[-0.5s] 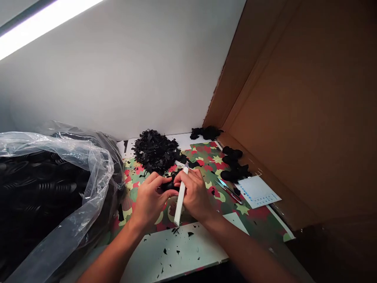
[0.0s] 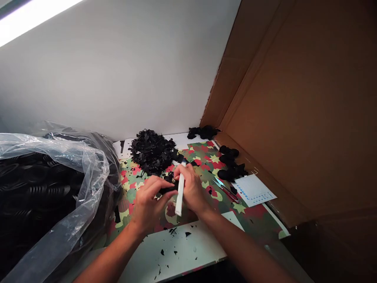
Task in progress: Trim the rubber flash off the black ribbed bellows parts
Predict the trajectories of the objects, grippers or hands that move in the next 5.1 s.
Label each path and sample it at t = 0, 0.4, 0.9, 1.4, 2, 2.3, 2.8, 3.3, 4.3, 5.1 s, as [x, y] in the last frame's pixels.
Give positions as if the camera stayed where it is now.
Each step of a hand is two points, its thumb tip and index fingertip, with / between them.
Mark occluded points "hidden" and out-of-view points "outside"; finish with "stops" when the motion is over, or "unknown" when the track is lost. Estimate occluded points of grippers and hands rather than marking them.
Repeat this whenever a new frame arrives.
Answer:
white stick-shaped trimming tool: [180, 194] [189, 188] [197, 198] [201, 194] [205, 193] [201, 201] [198, 209] [191, 221] [195, 198] [199, 178]
black ribbed rubber bellows: [168, 189] [162, 183] [164, 183] [164, 183] [164, 183] [161, 185] [160, 186] [159, 187] [162, 180] [164, 181]
left hand: [176, 190]/[174, 191] [170, 189]/[163, 178] [171, 187]/[164, 179] [171, 188]/[165, 183] [165, 183]/[164, 186] [164, 183]/[163, 186] [163, 184]/[162, 187] [163, 184]/[162, 187] [164, 184]/[158, 181] [165, 184]/[158, 183]
right hand: [181, 176]/[178, 178] [177, 173]/[179, 177] [168, 179]/[170, 188] [172, 176]/[176, 189] [178, 181]/[174, 179] [175, 190]/[174, 193] [174, 191]/[171, 195] [174, 191]/[169, 201] [171, 186]/[170, 189] [189, 167]/[188, 174]

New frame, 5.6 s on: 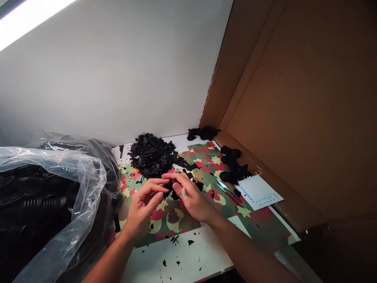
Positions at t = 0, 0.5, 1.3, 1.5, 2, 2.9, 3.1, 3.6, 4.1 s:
white stick-shaped trimming tool: [184, 193] [171, 203] [185, 184] [210, 161] [178, 256] [180, 206] [175, 211] [170, 231] [184, 205]
black ribbed rubber bellows: [167, 186] [163, 193] [167, 195] [164, 200] [159, 196] [159, 194] [159, 195] [161, 199] [145, 187]
left hand: [165, 191]/[166, 194] [167, 196]/[162, 175] [174, 198]/[170, 199] [172, 199]/[167, 203] [164, 195]/[163, 199] [161, 193]/[162, 193] [161, 192]/[165, 194] [159, 195]/[166, 199] [155, 191]/[147, 180]
right hand: [173, 183]/[163, 179] [169, 190]/[168, 193] [180, 173]/[182, 183] [195, 159]/[196, 171] [169, 202]/[168, 217] [169, 188]/[167, 191] [168, 192]/[167, 198] [171, 197]/[170, 204] [164, 196]/[168, 212]

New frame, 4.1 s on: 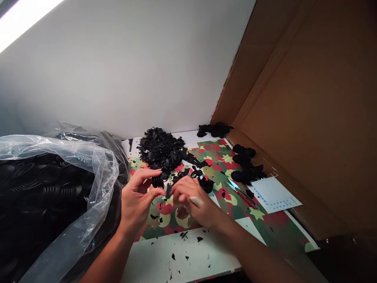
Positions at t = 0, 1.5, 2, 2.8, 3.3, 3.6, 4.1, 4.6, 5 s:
white stick-shaped trimming tool: [196, 201] [210, 174] [195, 177] [192, 186] [208, 161] [201, 170] [198, 176] [186, 194] [200, 170]
black ribbed rubber bellows: hidden [208, 186] [182, 185] [177, 189] [183, 197] [175, 189] [173, 189] [174, 190] [175, 183]
right hand: [177, 191]/[178, 206] [204, 182]/[207, 181] [186, 186]/[184, 180] [187, 186]/[183, 190] [196, 170]/[196, 173] [186, 172]/[185, 181] [177, 184]/[178, 185] [189, 180]/[184, 187] [182, 179]/[181, 181]

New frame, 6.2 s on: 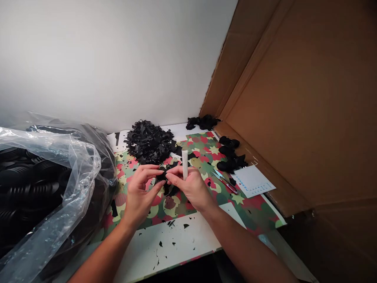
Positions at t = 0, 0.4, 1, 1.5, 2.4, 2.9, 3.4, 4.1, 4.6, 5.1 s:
white stick-shaped trimming tool: [185, 165] [170, 178] [186, 159] [225, 146] [197, 154] [180, 158] [201, 151] [190, 167] [181, 169] [183, 172]
black ribbed rubber bellows: [164, 175] [160, 174] [161, 179] [139, 193] [158, 186] [164, 189] [161, 190] [164, 182] [163, 178] [161, 181]
left hand: [165, 180]/[163, 175] [163, 177]/[160, 171] [159, 181]/[159, 174] [139, 189]/[142, 183] [165, 184]/[163, 188] [169, 188]/[160, 195] [170, 189]/[164, 192] [164, 183]/[164, 176] [164, 184]/[160, 166] [166, 186]/[157, 170]
right hand: [166, 175]/[166, 179] [165, 177]/[165, 184] [186, 164]/[189, 170] [213, 158]/[214, 160] [163, 180]/[165, 188] [174, 165]/[176, 168] [185, 158]/[187, 171] [169, 175]/[171, 187] [166, 174]/[170, 184] [165, 174]/[168, 188]

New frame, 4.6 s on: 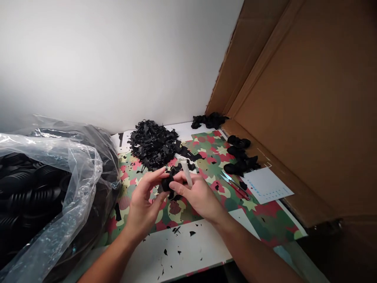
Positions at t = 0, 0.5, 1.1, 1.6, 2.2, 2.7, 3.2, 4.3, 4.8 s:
white stick-shaped trimming tool: [187, 173] [189, 176] [217, 172] [208, 160] [228, 127] [174, 185] [208, 170] [188, 220] [182, 202]
black ribbed rubber bellows: [167, 182] [165, 186] [172, 201] hidden hidden hidden hidden hidden hidden
bunch of black rubber bellows: [240, 156] [240, 156] [240, 156] [240, 156] [237, 154] [178, 199] [175, 206] stops
left hand: [168, 189]/[164, 170] [170, 191]/[160, 173] [164, 204]/[177, 195] unknown
right hand: [170, 179]/[175, 189] [169, 180]/[172, 193] [193, 177]/[193, 186] [194, 164]/[192, 166] [227, 133]/[229, 132] [167, 191]/[168, 182] [193, 159]/[174, 171] [176, 183]/[172, 191] [177, 180]/[166, 177]

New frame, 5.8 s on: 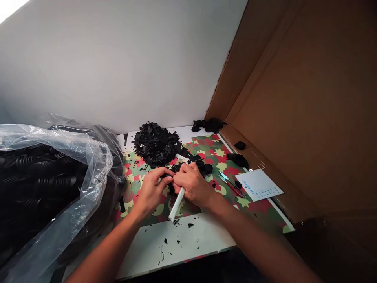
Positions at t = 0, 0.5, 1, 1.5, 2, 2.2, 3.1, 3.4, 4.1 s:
white stick-shaped trimming tool: [177, 204] [196, 183] [193, 176] [176, 199] [196, 163] [210, 156] [232, 147] [186, 166] [184, 177]
black ribbed rubber bellows: [168, 179] [164, 170] [166, 174] [167, 177] [167, 174] [156, 167] [143, 168] [152, 172] [164, 177]
left hand: [173, 175]/[173, 178] [170, 174]/[165, 162] [170, 175]/[167, 171] [174, 178]/[170, 175] [168, 178]/[163, 168] [153, 170]/[151, 162] [133, 159]/[140, 162] [146, 163]/[152, 167] [169, 179]/[168, 168]
right hand: [173, 181]/[178, 190] [178, 171]/[169, 177] [171, 174]/[172, 175] [179, 174]/[172, 180] [188, 163]/[189, 168] [205, 157]/[205, 160] [218, 149]/[219, 152] [177, 168]/[172, 167] [165, 175]/[160, 172]

